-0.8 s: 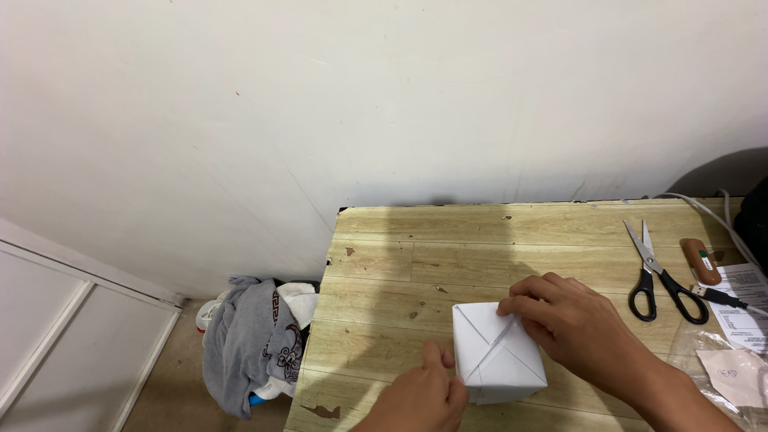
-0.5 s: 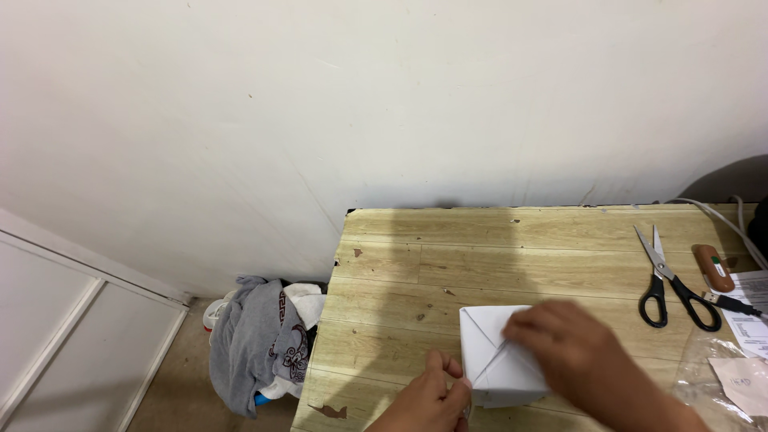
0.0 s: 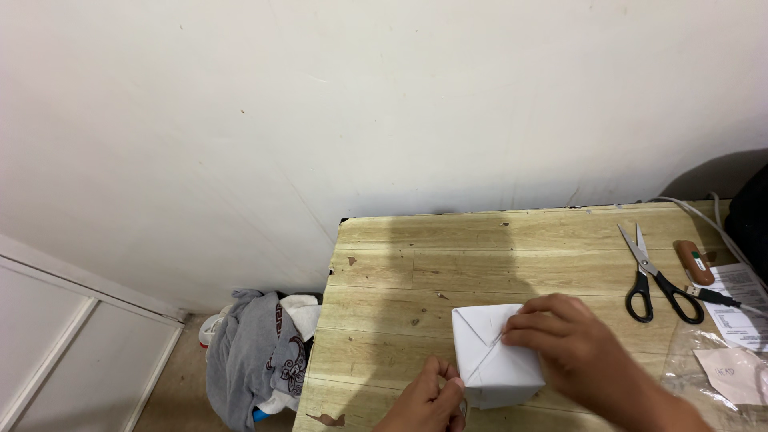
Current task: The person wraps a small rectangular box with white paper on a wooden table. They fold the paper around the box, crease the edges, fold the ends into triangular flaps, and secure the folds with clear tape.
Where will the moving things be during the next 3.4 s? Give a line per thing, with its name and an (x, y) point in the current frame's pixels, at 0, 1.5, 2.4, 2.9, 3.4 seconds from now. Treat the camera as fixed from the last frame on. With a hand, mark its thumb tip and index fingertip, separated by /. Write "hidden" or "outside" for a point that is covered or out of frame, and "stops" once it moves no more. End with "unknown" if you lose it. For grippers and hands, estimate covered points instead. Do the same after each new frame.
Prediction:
black-handled scissors: (649, 271) (655, 323) (498, 419) (643, 345) (645, 316)
roll of clear tape: hidden hidden hidden (400, 359) (425, 368)
left hand: (460, 383)/(456, 386) (464, 394)/(465, 384) (455, 401)/(430, 359) (458, 379)/(450, 372) (472, 387)/(468, 380)
right hand: (529, 351)/(504, 340) (662, 346)/(672, 318) (651, 373)/(659, 343) (654, 373)/(662, 341) (568, 362)/(564, 310)

